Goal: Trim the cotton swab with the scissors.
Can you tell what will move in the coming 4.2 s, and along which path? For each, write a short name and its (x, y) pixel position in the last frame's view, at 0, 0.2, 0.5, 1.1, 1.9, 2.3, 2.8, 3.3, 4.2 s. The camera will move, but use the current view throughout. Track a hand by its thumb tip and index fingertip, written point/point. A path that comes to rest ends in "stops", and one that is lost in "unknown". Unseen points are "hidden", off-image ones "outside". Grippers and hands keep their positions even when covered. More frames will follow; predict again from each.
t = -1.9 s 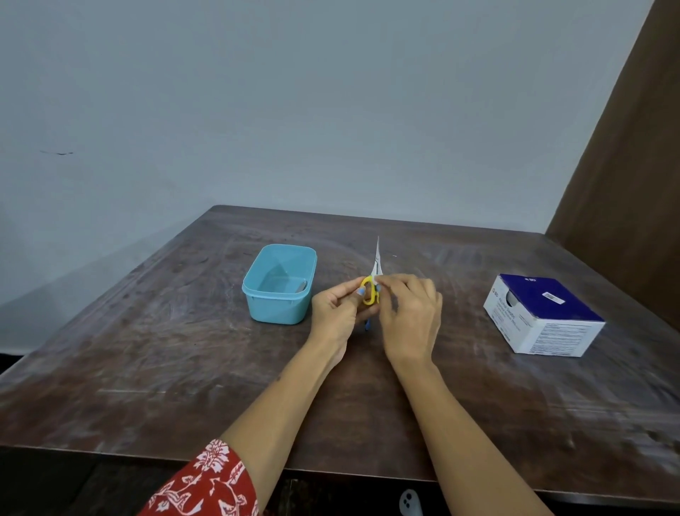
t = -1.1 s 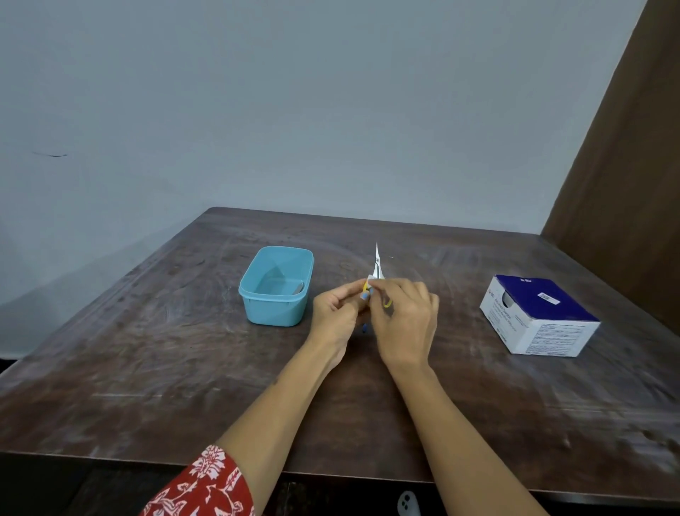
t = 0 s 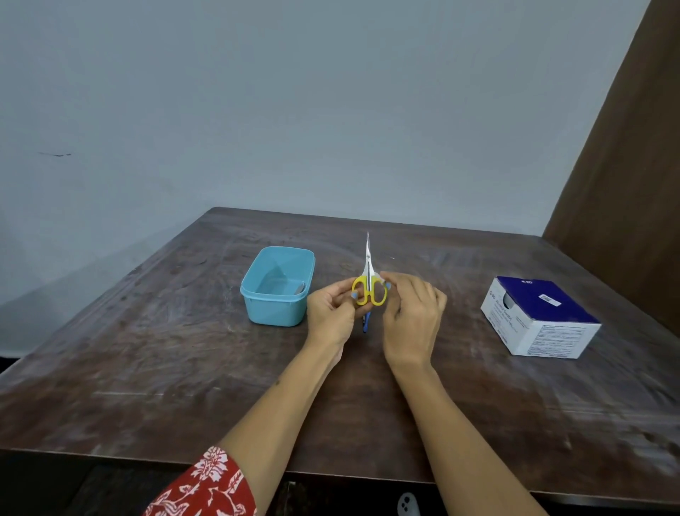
small yellow-handled scissors: (369, 270) (370, 271) (363, 268) (382, 277) (378, 276) stops
small white wipe pad: (382, 279) (378, 279) (370, 301) (377, 281) (380, 285) (371, 291) (371, 292) (369, 291) (390, 283)
left hand: (359, 293)/(364, 280) (358, 294)/(363, 280) (355, 289)/(361, 278) (372, 299)/(377, 286) (367, 297)/(372, 284) (365, 296)/(370, 284) stops
right hand: (395, 285)/(382, 278) (387, 289)/(378, 279) (372, 304)/(370, 298) (380, 294)/(378, 283) (383, 297)/(380, 288) (373, 300)/(372, 293) (375, 300)/(373, 294) (375, 300)/(371, 292) (397, 293)/(392, 283)

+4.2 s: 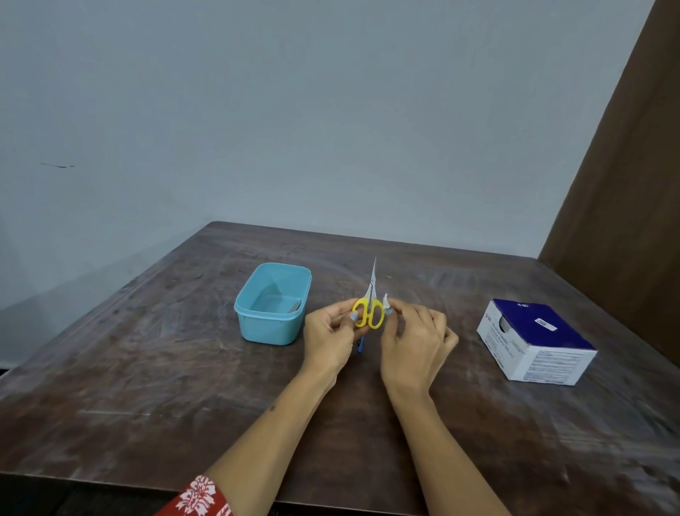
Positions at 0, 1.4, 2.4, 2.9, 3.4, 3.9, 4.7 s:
small yellow-handled scissors: (371, 295) (369, 289) (385, 292) (381, 295) (374, 294) (380, 298) (375, 293)
left hand: (358, 312)/(363, 300) (357, 308)/(359, 294) (366, 319)/(379, 300) (365, 309)/(365, 299) (368, 315)/(362, 309) (372, 315)/(368, 311) (366, 313)/(364, 304)
right hand: (392, 314)/(388, 303) (378, 314)/(376, 305) (380, 303)/(379, 303) (383, 313)/(383, 307) (404, 309)/(400, 303) (393, 306)/(389, 299) (388, 311)/(384, 296)

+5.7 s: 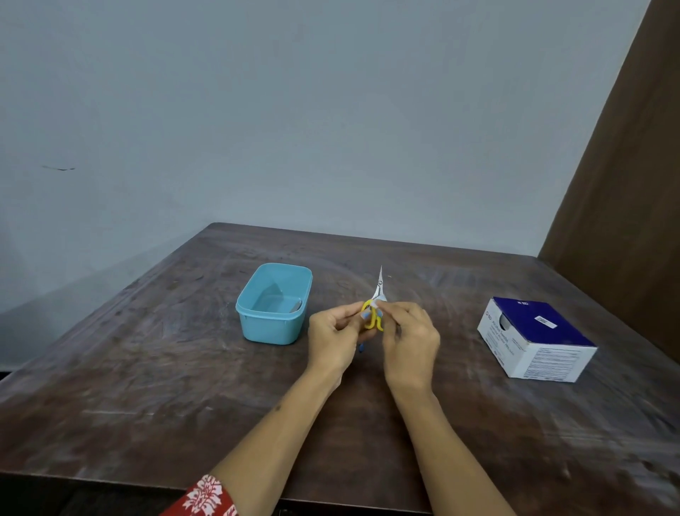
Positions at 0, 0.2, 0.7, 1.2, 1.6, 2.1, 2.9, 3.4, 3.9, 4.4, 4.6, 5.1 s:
small yellow-handled scissors: (378, 296) (368, 292) (371, 296) (380, 297) (377, 298) (375, 298) (376, 298) (373, 298) (374, 296) (372, 296) (377, 296) (394, 320)
small white wipe pad: (375, 303) (364, 313) (368, 314) (373, 302) (371, 306) (366, 320) (375, 306) (370, 318) (374, 305) (368, 316) (375, 303) (403, 295)
left hand: (368, 313)/(370, 303) (356, 311)/(360, 299) (361, 315)/(367, 304) (368, 317)/(374, 308) (366, 318)/(371, 306) (364, 317)/(369, 305) (365, 317)/(371, 308) (361, 317)/(368, 307) (363, 316)/(369, 304) (361, 315)/(366, 304) (365, 317)/(370, 309) (376, 330)/(385, 323)
right hand: (386, 313)/(379, 302) (373, 324)/(367, 312) (371, 321)/(369, 313) (377, 313)/(375, 303) (376, 317)/(373, 308) (366, 326)/(368, 322) (376, 317)/(373, 311) (369, 324)/(370, 321) (374, 320)/(373, 311) (369, 323)/(370, 321) (381, 310)/(376, 306) (412, 299)/(404, 295)

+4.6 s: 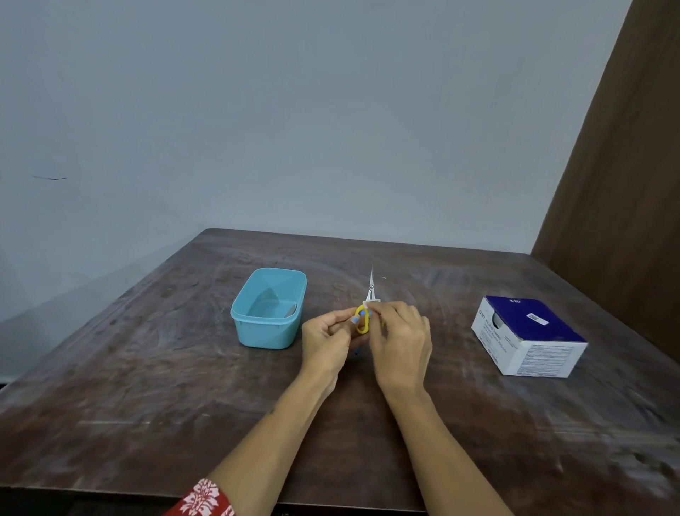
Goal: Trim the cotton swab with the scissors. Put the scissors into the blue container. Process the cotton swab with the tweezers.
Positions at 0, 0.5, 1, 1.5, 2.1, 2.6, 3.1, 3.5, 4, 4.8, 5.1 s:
small yellow-handled scissors: (371, 298) (388, 321) (377, 301) (360, 293) (274, 282) (273, 309) (283, 312) hidden hidden hidden hidden
small white wipe pad: (369, 304) (396, 296) (374, 305) (375, 310) (376, 316) (372, 317) (373, 317) (402, 309) (402, 312) (392, 313) (374, 301)
thin blue manicure tool: (364, 331) (364, 331) (364, 331) (364, 331) (364, 331) (364, 331) (364, 331) (364, 331) (382, 326) (374, 288) (367, 289)
left hand: (359, 318)/(364, 310) (370, 331)/(379, 324) (365, 322)/(370, 312) (349, 312)/(352, 301) (253, 276)/(259, 283) (268, 298)/(267, 291) (264, 302)/(263, 295) (340, 304)/(339, 308) (344, 345)/(352, 337) (356, 314)/(364, 319) (353, 317)/(364, 306)
right hand: (375, 311)/(370, 307) (405, 299)/(397, 296) (385, 310)/(376, 306) (367, 333)/(360, 335) (378, 325)/(376, 315) (376, 327)/(371, 317) (376, 327)/(373, 317) (407, 314)/(404, 308) (408, 315)/(405, 311) (400, 316)/(400, 309) (377, 304)/(379, 294)

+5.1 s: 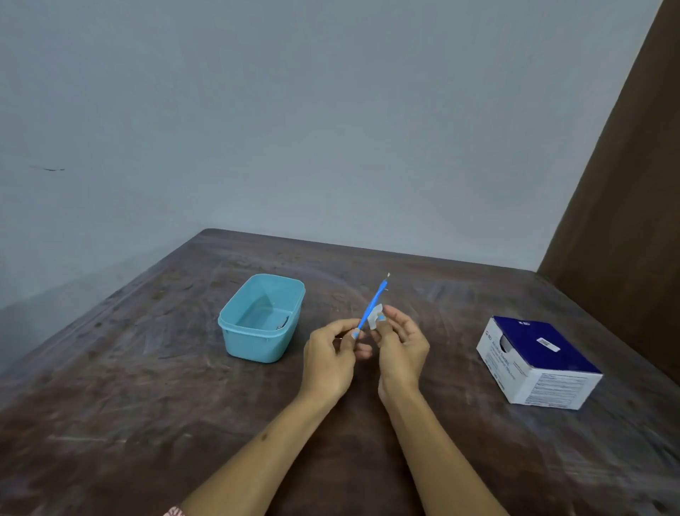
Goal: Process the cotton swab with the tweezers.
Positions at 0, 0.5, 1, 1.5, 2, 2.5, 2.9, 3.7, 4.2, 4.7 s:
small white wipe pad: (375, 316) (369, 312) (363, 315) (359, 321) (357, 323) (359, 319) (364, 317) (373, 311) (372, 313) (383, 308)
thin blue manicure tool: (371, 307) (359, 310) (361, 309) (362, 312) (362, 315) (365, 313) (367, 314) (374, 318) (373, 321) (369, 326)
left hand: (352, 333)/(365, 321) (357, 339)/(365, 332) (354, 340)/(366, 330) (351, 347)/(367, 338) (348, 348)/(362, 336) (348, 348)/(363, 336) (349, 352)/(365, 340) (354, 350)/(366, 336) (352, 350)/(366, 335) (346, 344)/(360, 329)
right hand: (379, 320)/(381, 309) (372, 320)/(373, 308) (361, 322)/(368, 310) (358, 321)/(359, 317) (357, 320)/(357, 322) (356, 317)/(359, 316) (361, 315)/(363, 315) (372, 312)/(372, 312) (371, 313)/(373, 311) (383, 309)/(385, 304)

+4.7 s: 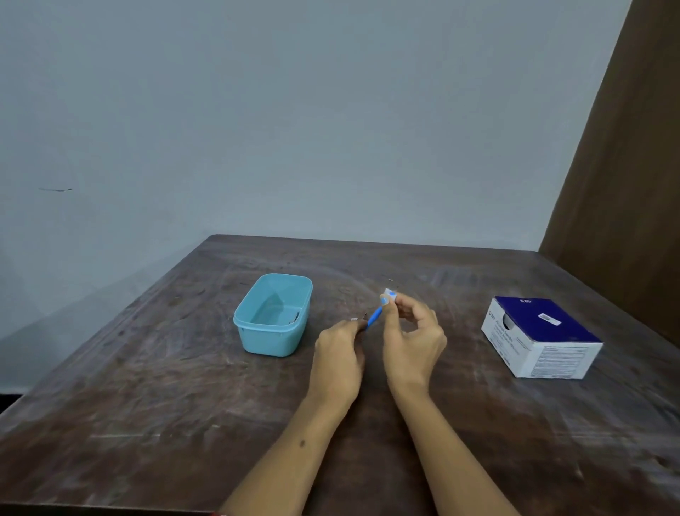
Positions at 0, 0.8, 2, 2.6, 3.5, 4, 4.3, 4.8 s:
small white wipe pad: (388, 296) (399, 294) (367, 310) (377, 303) (374, 306) hidden hidden hidden
thin blue manicure tool: (376, 314) (378, 315) (372, 304) (377, 307) (375, 303) (358, 308) (359, 312) (363, 318)
left hand: (356, 333)/(368, 317) (357, 331)/(362, 308) (353, 335)/(366, 317) (359, 334)/(370, 318) (359, 318)/(360, 304) (356, 309)/(357, 303) stops
right hand: (388, 297)/(389, 292) (400, 293)/(401, 291) (367, 309)/(371, 305) (377, 304)/(378, 297) (374, 309)/(376, 304) (361, 324)/(366, 317) (361, 328)/(365, 321) (366, 333)/(366, 331)

